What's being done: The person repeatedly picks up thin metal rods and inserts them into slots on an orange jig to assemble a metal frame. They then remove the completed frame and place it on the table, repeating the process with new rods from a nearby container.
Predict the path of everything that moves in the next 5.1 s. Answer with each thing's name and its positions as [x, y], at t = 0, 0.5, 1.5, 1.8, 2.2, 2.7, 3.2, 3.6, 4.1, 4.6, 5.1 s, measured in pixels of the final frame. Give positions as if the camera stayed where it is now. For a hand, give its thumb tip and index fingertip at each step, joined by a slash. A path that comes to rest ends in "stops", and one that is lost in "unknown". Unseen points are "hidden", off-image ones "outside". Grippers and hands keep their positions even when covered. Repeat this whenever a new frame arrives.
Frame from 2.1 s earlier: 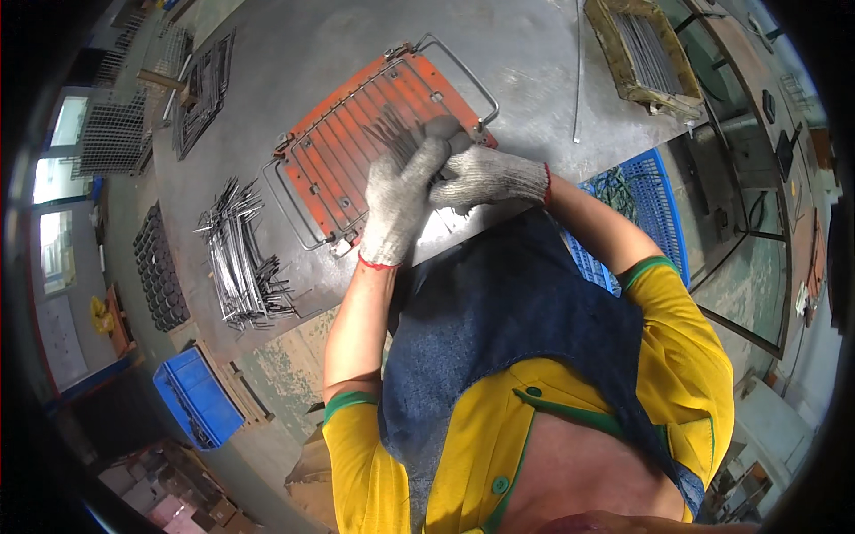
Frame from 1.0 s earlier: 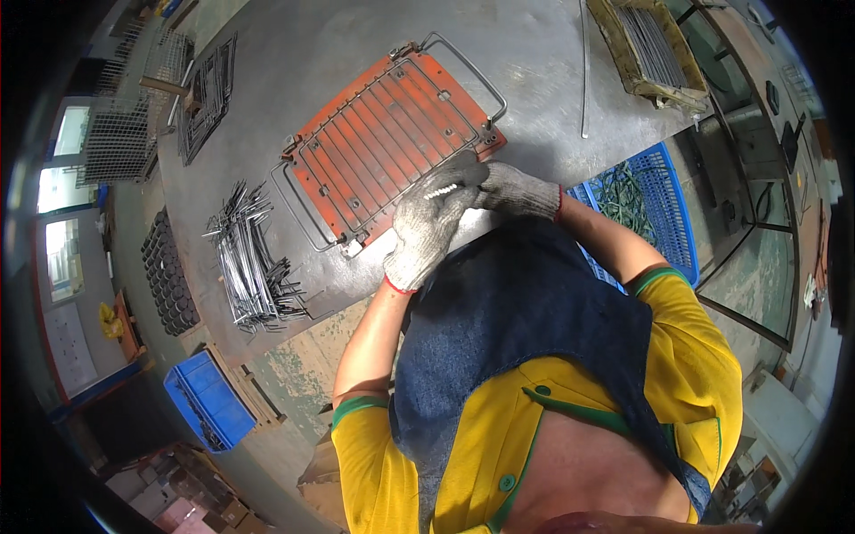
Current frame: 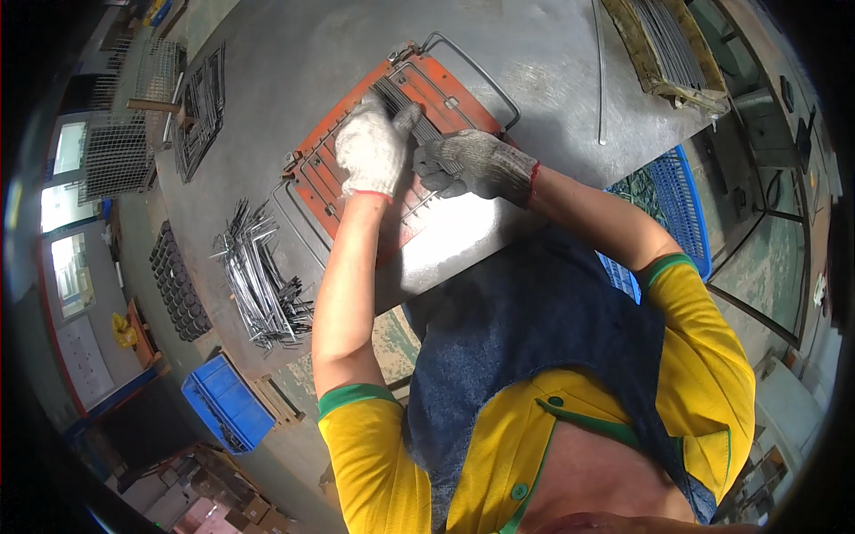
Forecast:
bundle of straight metal rods: [413, 120] [444, 151] [389, 161] [390, 168] [381, 169] stops
bent metal rod: hidden hidden hidden hidden hidden [252, 280] [233, 288] [375, 188] [441, 124] [445, 123] [428, 121]
left hand: [413, 109]/[391, 101] [439, 113]/[425, 87] [393, 174]/[376, 144] [376, 201]/[354, 164] [340, 206]/[325, 188] [275, 270]/[267, 277] [243, 269]/[241, 271] [358, 148]/[370, 141] [431, 100]/[423, 110] [446, 102]/[421, 88] [283, 204]/[273, 202]
right hand: [431, 175]/[419, 164] [486, 85]/[485, 67] [493, 100]/[486, 83] [490, 85]/[491, 68] [495, 83]/[491, 66] [497, 77]/[496, 64] [497, 81]/[494, 67] [482, 165]/[472, 131] [476, 149]/[476, 147] [487, 133]/[497, 94] [511, 113]/[501, 98]

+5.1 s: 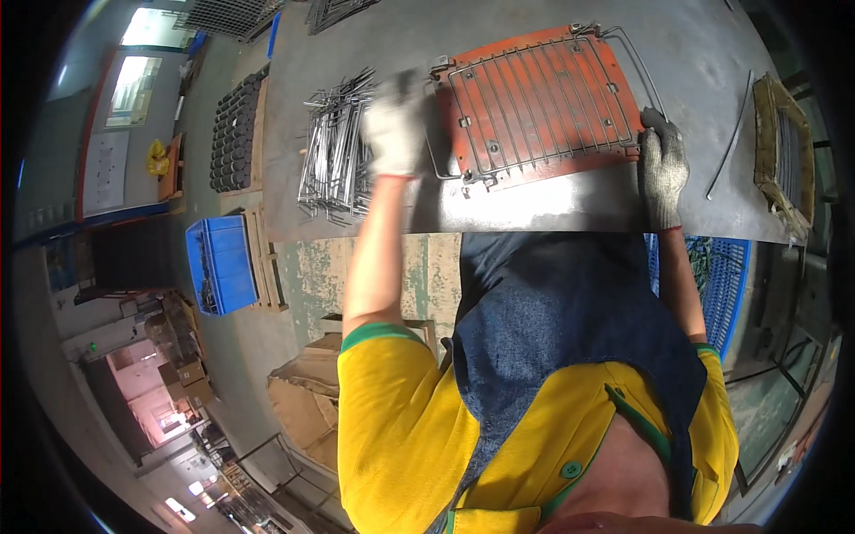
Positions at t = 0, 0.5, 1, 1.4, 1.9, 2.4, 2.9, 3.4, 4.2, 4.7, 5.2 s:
orange jig with wire handles: [538, 107] [538, 107] [538, 107] [538, 107] [538, 107] [538, 107] [538, 107] [538, 107] [536, 113] [641, 30] [658, 7]
bundle of straight metal rods: [538, 107] [538, 107] [538, 107] [538, 107] [538, 107] [538, 107] [538, 107] [538, 107] [542, 112] [645, 30] [659, 6]
bent metal rod: hidden [337, 144] [344, 111] [486, 110] [474, 114] [471, 119] [470, 120] [472, 120] hidden hidden hidden
left hand: [423, 83]/[410, 78] [354, 146]/[348, 150] [345, 101]/[355, 103] [493, 105]/[484, 103] [491, 118]/[485, 100] [487, 125]/[482, 116] [489, 126]/[485, 109] [491, 125]/[486, 110] [433, 153]/[432, 166] [615, 74]/[621, 92] [533, 156]/[533, 135]
right hand: [653, 132]/[650, 116] [655, 130]/[652, 114] [616, 138]/[611, 115] [512, 177]/[503, 158] [492, 182]/[489, 170] [495, 180]/[490, 163] [492, 178]/[491, 157] [491, 182]/[491, 170] [616, 201]/[618, 183] [605, 199]/[608, 182] [603, 181]/[607, 169]

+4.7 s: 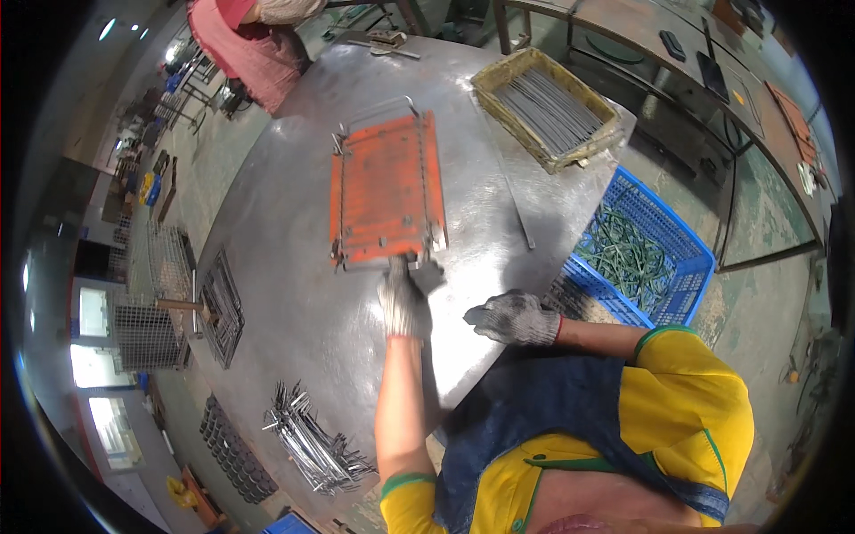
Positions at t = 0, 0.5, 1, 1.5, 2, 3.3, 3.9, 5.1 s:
orange jig with wire handles: [385, 187] [378, 149] stops
orange jig with red clamps: hidden [259, 193] [259, 193] [259, 193] [259, 193] [259, 193] [259, 193] [319, 270]
bundle of straight metal rods: [385, 187] [377, 147] [377, 147] [377, 147] [377, 147] [377, 147] [377, 147] hidden
left hand: [396, 254]/[414, 258] [411, 361]/[398, 348] [422, 374]/[407, 365] [392, 361]/[370, 350] [359, 341]/[342, 333] [349, 334]/[334, 328] [348, 335]/[334, 328] [332, 333]/[305, 338]
right hand: [478, 333]/[470, 318] [465, 325]/[461, 312] [461, 299]/[463, 289] [461, 297]/[465, 289] [462, 305]/[460, 295] [462, 313]/[457, 300] [460, 313]/[454, 300] [451, 292]/[441, 268]

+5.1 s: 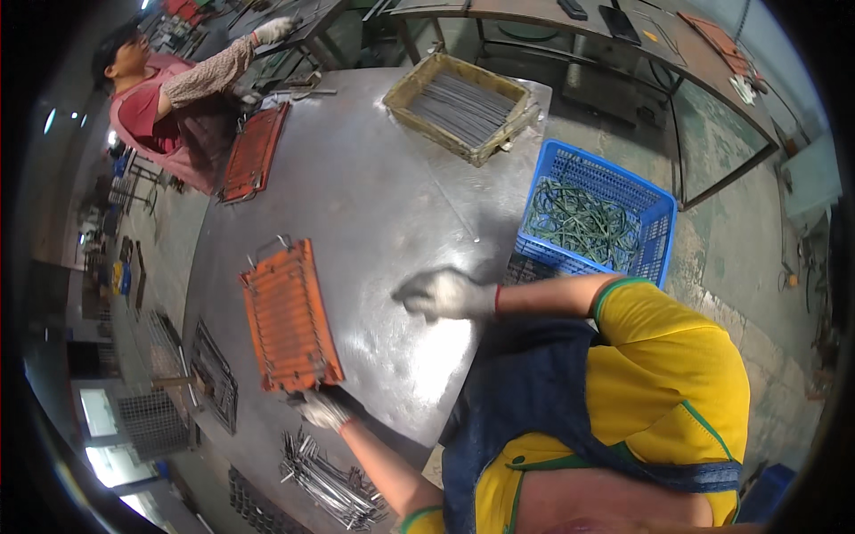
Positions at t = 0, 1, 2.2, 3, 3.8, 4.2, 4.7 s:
orange jig with red clamps: [290, 318] [358, 346] stops
bundle of straight metal rods: hidden [447, 96] [388, 334] [427, 358] [358, 310] [378, 313] [376, 327]
left hand: [319, 374]/[296, 386] [353, 433]/[340, 441] [382, 359]/[375, 341] [426, 365]/[416, 353] [342, 309]/[353, 310] [366, 301]/[343, 291] [370, 312]/[350, 295]
right hand: [413, 306]/[398, 286] [461, 116]/[465, 114] [405, 361]/[404, 349] [435, 367]/[423, 357] [411, 333]/[394, 332] [385, 323]/[398, 315] [377, 261]/[373, 245]

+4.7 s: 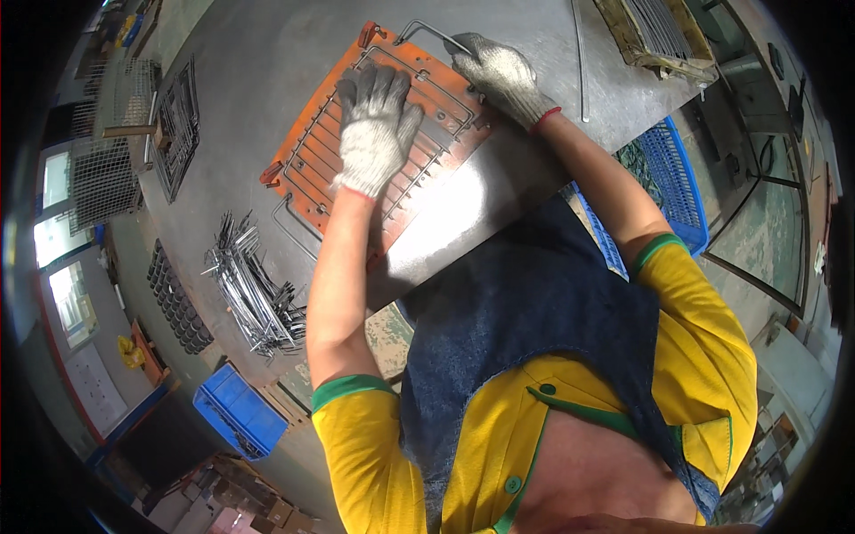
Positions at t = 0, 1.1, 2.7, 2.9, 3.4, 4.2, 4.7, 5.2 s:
bundle of straight metal rods: [401, 131] [382, 141] [372, 158] stops
bent metal rod: hidden hidden hidden [246, 280] [233, 279] [443, 113] stops
left hand: [415, 110]/[403, 79] [375, 155]/[357, 121] [254, 272]/[246, 277] [262, 272]/[259, 276] [235, 271]/[232, 272] [435, 103]/[444, 103] [446, 94]/[425, 77] [440, 89]/[419, 76]
right hand: [455, 63]/[457, 47] [458, 57]/[459, 43] [493, 60]/[492, 45] [494, 62]/[492, 48] [493, 63]/[489, 45] [489, 148]/[478, 142] [478, 143]/[479, 127] [490, 113]/[488, 84]

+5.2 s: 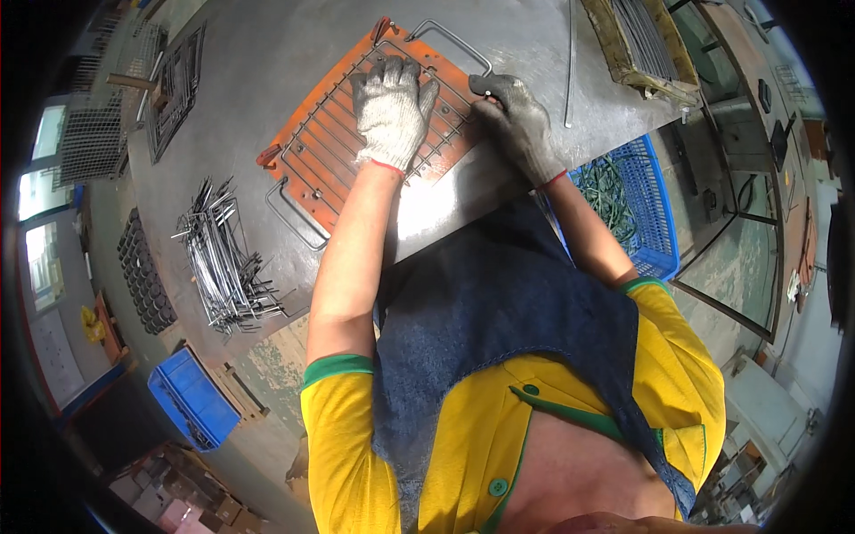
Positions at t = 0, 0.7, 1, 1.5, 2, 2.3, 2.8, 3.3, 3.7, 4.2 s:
orange jig with red clamps: [370, 131] [370, 131] [370, 131] [370, 131] [370, 131] [370, 131] [370, 131] [377, 134] [430, 36] outside
bundle of straight metal rods: [353, 138] [353, 138] [353, 138] [353, 138] [353, 138] [353, 138] [353, 138] [376, 133] [431, 34] outside
bent metal rod: [430, 101] [435, 79] [435, 79] [435, 79] [435, 79] [435, 79] [435, 79] hidden hidden hidden
bent metal rod: hidden hidden [217, 248] [311, 182] [320, 176] [317, 179] [317, 179] hidden hidden hidden
left hand: [432, 82]/[414, 69] [310, 145]/[293, 133] [235, 243]/[226, 256] [278, 167]/[298, 166] [329, 171]/[315, 160] [330, 181]/[315, 170] [330, 182]/[316, 168] [295, 217]/[320, 229] [386, 111]/[413, 120] [345, 127]/[331, 115]
right hand: [476, 110]/[478, 83] [499, 105]/[482, 90] [500, 95]/[487, 82] [383, 222]/[367, 184] [374, 228]/[360, 219] [357, 243]/[352, 223] [346, 192]/[322, 188] [480, 171]/[475, 159] [472, 179]/[471, 165] [471, 146]/[475, 139]

